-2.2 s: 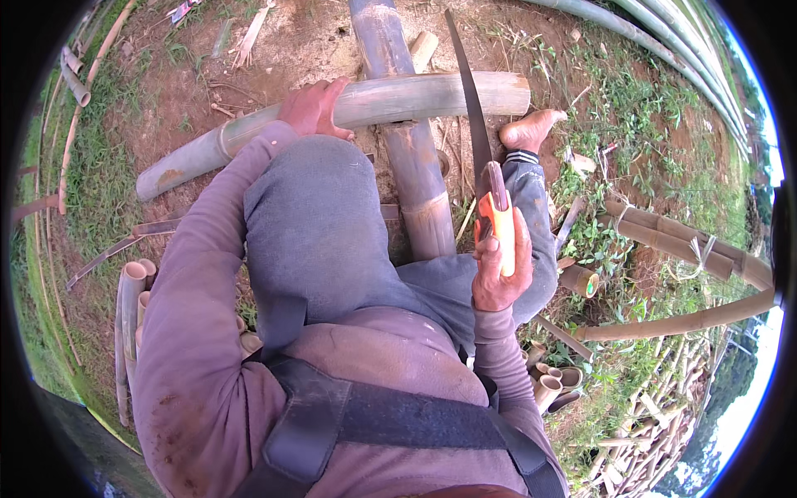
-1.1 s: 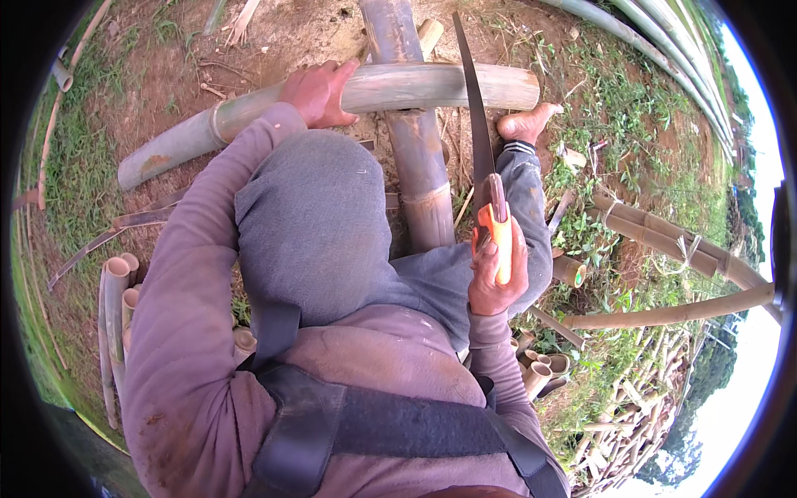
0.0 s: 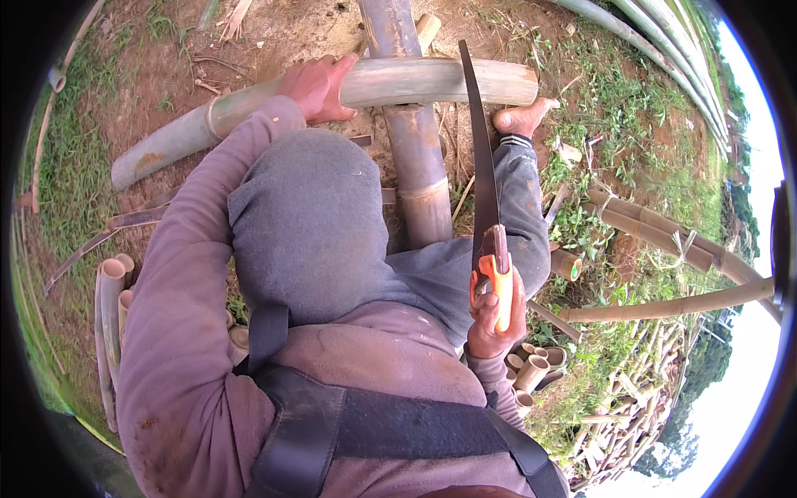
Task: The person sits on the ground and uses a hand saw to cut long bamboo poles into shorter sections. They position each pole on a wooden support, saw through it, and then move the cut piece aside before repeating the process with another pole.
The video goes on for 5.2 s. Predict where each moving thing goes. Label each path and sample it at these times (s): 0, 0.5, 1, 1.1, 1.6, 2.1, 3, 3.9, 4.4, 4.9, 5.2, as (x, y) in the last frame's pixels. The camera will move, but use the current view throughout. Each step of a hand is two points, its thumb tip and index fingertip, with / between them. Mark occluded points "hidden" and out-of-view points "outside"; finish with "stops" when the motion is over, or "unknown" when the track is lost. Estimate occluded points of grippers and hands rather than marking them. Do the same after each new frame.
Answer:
hand saw with orange handle: (486, 204) (488, 192) (485, 140) (490, 195) (481, 93) (489, 189) (486, 101) (487, 205) (487, 179) (489, 126) (485, 135)
right hand: (493, 283)/(509, 254) (499, 272)/(516, 244) (499, 210)/(519, 187) (502, 277)/(521, 250) (485, 158)/(509, 140) (492, 287)/(507, 279) (488, 157)/(494, 160) (486, 292)/(491, 292) (490, 257)/(496, 258) (490, 193)/(501, 190) (493, 205)/(502, 205)

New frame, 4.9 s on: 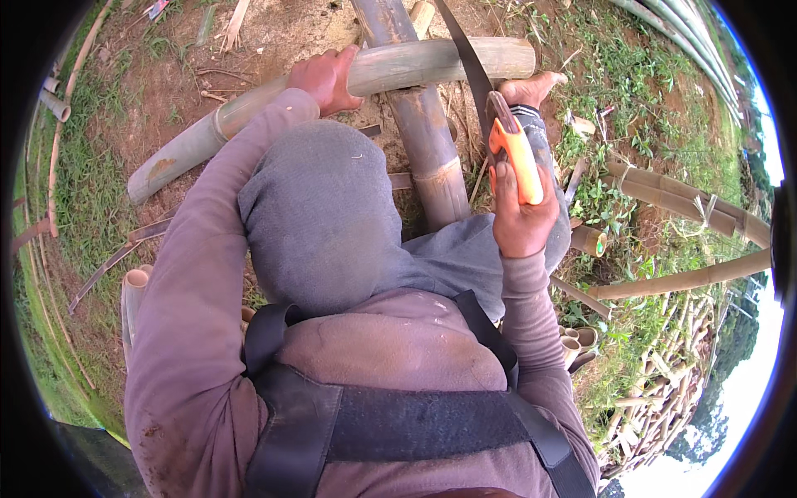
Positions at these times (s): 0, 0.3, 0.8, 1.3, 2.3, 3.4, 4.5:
hand saw with orange handle: (491, 102) (488, 112) (498, 167) (477, 82) (494, 174) (477, 69) (484, 88)
right hand: (500, 169)/(511, 165) (504, 181)/(513, 180) (508, 238)/(514, 238) (483, 135)/(499, 121) (507, 249)/(527, 222) (491, 117)/(507, 98) (502, 139)/(519, 119)

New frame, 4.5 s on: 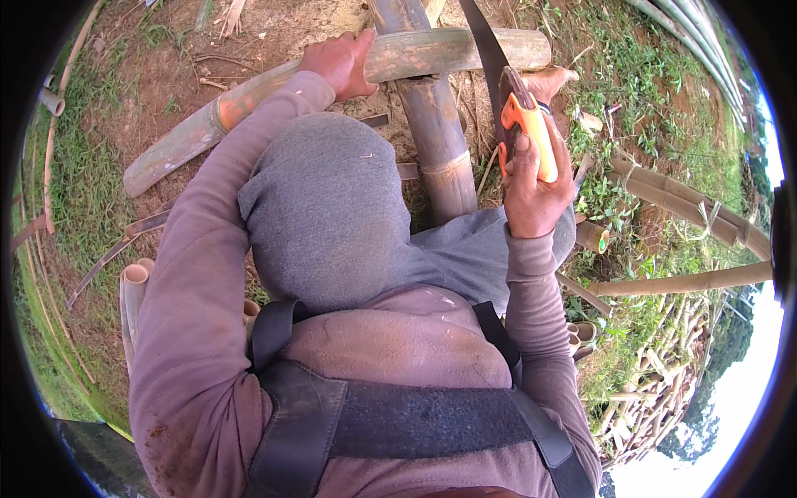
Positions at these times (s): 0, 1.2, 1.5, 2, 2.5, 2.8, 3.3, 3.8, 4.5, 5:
hand saw with orange handle: (503, 82) (506, 80) (517, 160) (513, 151) (510, 122) (506, 94) (499, 90) (504, 65) (505, 114) (500, 85)
right hand: (520, 136)/(536, 116) (527, 125)/(535, 109) (537, 231)/(554, 202) (524, 216)/(546, 189) (513, 183)/(536, 158) (507, 152)/(525, 131) (504, 143)/(526, 119) (514, 108)/(529, 90) (522, 181)/(540, 156) (509, 144)/(526, 123)

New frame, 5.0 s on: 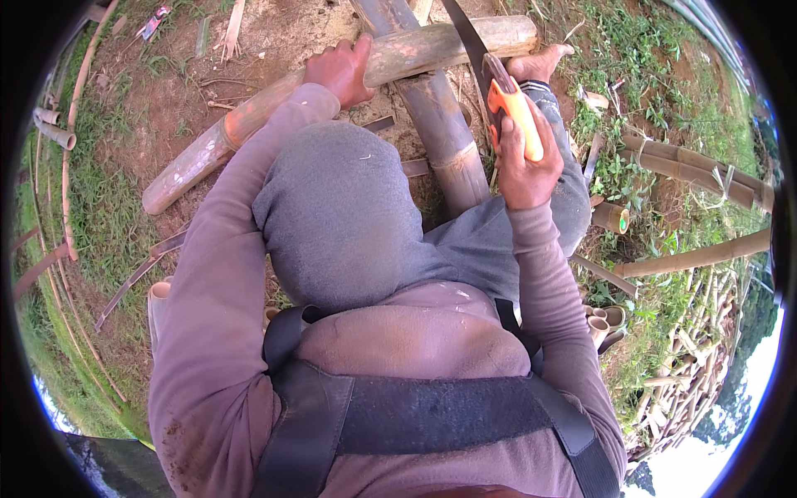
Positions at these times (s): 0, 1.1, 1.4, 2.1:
hand saw with orange handle: (489, 72) (488, 81) (488, 66) (499, 96)
right hand: (507, 128)/(522, 106) (505, 134)/(521, 110) (509, 122)/(524, 98) (523, 163)/(537, 137)

